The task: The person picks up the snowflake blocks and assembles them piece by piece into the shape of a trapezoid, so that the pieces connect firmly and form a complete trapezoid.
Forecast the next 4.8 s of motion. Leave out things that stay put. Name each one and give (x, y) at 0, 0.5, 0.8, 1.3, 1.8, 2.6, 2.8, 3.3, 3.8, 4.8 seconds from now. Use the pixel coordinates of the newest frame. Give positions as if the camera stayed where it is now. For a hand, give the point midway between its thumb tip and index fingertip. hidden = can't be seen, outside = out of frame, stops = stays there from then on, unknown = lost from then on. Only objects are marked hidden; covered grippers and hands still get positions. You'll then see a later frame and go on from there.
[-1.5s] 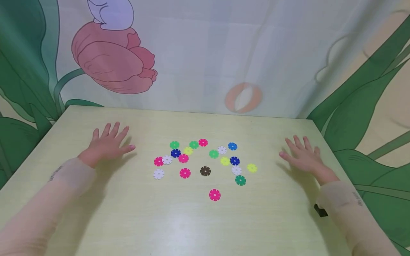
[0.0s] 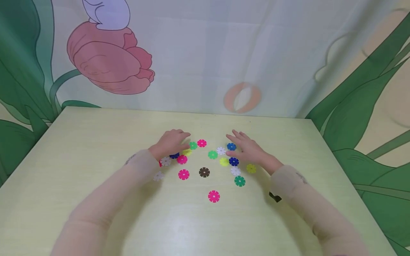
light green snowflake block: (193, 145) (193, 146) (194, 146) (195, 147) (198, 150) (201, 149) (203, 149) (206, 155) (205, 158) (205, 164)
white snowflake block: (221, 151) (221, 151) (220, 151) (220, 150) (221, 151) (224, 150) (223, 151) (216, 155) (213, 158) (212, 164)
left hand: (191, 140) (194, 144) (194, 145) (194, 146) (196, 147) (201, 145) (202, 146) (204, 153) (203, 157) (203, 160)
right hand: (225, 142) (219, 148) (219, 148) (219, 147) (219, 147) (223, 146) (221, 146) (215, 150) (213, 153) (212, 157)

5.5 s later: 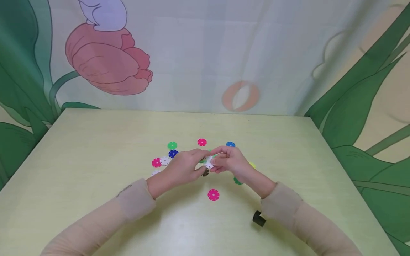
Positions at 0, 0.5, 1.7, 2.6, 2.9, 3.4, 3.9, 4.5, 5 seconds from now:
light green snowflake block: (203, 161) (191, 161) (186, 161) (195, 163) (195, 164) (194, 165) hidden hidden hidden
white snowflake block: (209, 163) (198, 161) (194, 162) (202, 164) (202, 165) (200, 165) (188, 163) stops
light green snowflake block: (211, 154) (211, 154) (217, 157) (209, 162) (207, 163) (206, 163) (196, 161) stops
left hand: (210, 159) (200, 161) (196, 160) (203, 161) (204, 164) (206, 163) (196, 162) stops
right hand: (210, 155) (215, 151) (215, 154) (209, 161) (208, 162) (206, 162) (217, 159) (221, 167) (221, 168)

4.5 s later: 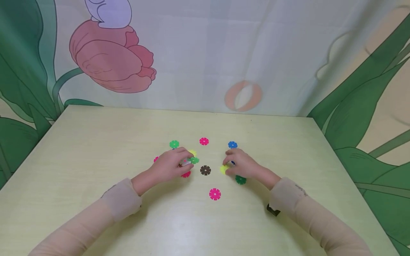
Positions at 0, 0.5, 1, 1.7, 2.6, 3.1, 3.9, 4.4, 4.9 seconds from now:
light green snowflake block: (194, 161) (196, 161) (198, 162) (200, 162) (198, 165) (195, 165) (174, 156) (175, 159) (180, 166)
yellow snowflake block: (224, 169) (224, 170) (216, 163) (209, 163) (206, 165) (203, 165) (182, 155) (184, 157) (188, 165)
left hand: (194, 160) (196, 161) (198, 161) (201, 160) (204, 161) (205, 165) (187, 156) (187, 159) (192, 165)
right hand: (223, 166) (223, 167) (213, 158) (209, 158) (204, 152) (203, 151) (203, 165) (205, 170) (209, 164)

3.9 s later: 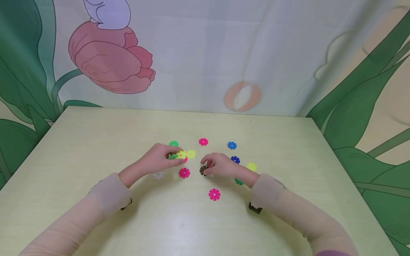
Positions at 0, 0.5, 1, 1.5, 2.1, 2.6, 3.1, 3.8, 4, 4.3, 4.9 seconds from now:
light green snowflake block: (174, 156) (175, 160) (180, 166) (186, 170) (189, 169) (190, 169) (190, 169) (187, 167) (184, 167) hidden hidden
yellow snowflake block: (181, 155) (183, 158) (187, 165) (195, 168) (198, 168) (197, 169) (197, 167) (193, 166) (190, 165) (187, 163) (187, 160)
brown snowflake block: (204, 171) (205, 173) (208, 169) (206, 165) (205, 164) (205, 165) (204, 165) (200, 163) (197, 162) (195, 160) (195, 157)
left hand: (186, 156) (187, 160) (191, 165) (197, 169) (200, 168) (199, 171) (203, 167) (201, 167) (196, 168) (195, 166) (197, 162)
right hand: (202, 165) (204, 171) (208, 164) (205, 162) (206, 163) (206, 164) (205, 163) (211, 158) (223, 155) (240, 154) (247, 162)

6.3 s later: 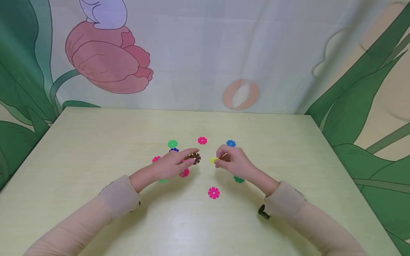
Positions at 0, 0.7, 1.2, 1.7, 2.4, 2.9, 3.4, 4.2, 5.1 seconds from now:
light green snowflake block: (163, 181) (166, 182) (168, 183) (168, 183) (182, 194) (178, 198) (165, 194) (166, 193) (172, 193)
white snowflake block: hidden hidden hidden hidden (186, 187) (182, 191) (171, 189) (173, 188) (179, 190)
light green snowflake block: hidden hidden hidden hidden (190, 178) (186, 183) (176, 181) (178, 182) (183, 185)
yellow snowflake block: hidden hidden hidden hidden (193, 173) (190, 176) (181, 177) hidden (188, 183)
brown snowflake block: (195, 158) (196, 157) (197, 157) (199, 158) (197, 159) (193, 162) (186, 162) (189, 164) (194, 168)
yellow snowflake block: (214, 161) (206, 159) (205, 157) (206, 159) (206, 157) (204, 160) (196, 163) (199, 164) (206, 170)
dark green snowflake block: (239, 179) (239, 179) (239, 179) (239, 179) (239, 179) (239, 179) (239, 179) (238, 176) (218, 165)
left hand: (198, 154) (199, 153) (200, 153) (202, 158) (205, 158) (203, 161) (198, 163) (201, 164) (207, 169)
right hand: (215, 158) (207, 158) (207, 157) (208, 160) (208, 156) (211, 158) (233, 172) (235, 172) (215, 162)

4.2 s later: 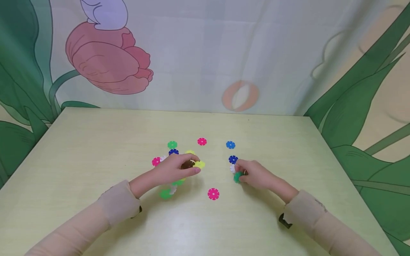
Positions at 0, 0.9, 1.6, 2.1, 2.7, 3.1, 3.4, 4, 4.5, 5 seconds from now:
light green snowflake block: (166, 194) (171, 194) (172, 199) (171, 196) (171, 199) (172, 199) (172, 198) (173, 200) (174, 202) (171, 202)
white snowflake block: (173, 189) (178, 191) (178, 194) stops
yellow snowflake block: (199, 165) (206, 170) (204, 168) (205, 170) (203, 168) stops
dark green snowflake block: (238, 177) (218, 166) (215, 167) (215, 165) (213, 167) stops
right hand: (235, 173) (215, 163) (213, 164) (214, 163) (212, 164) stops

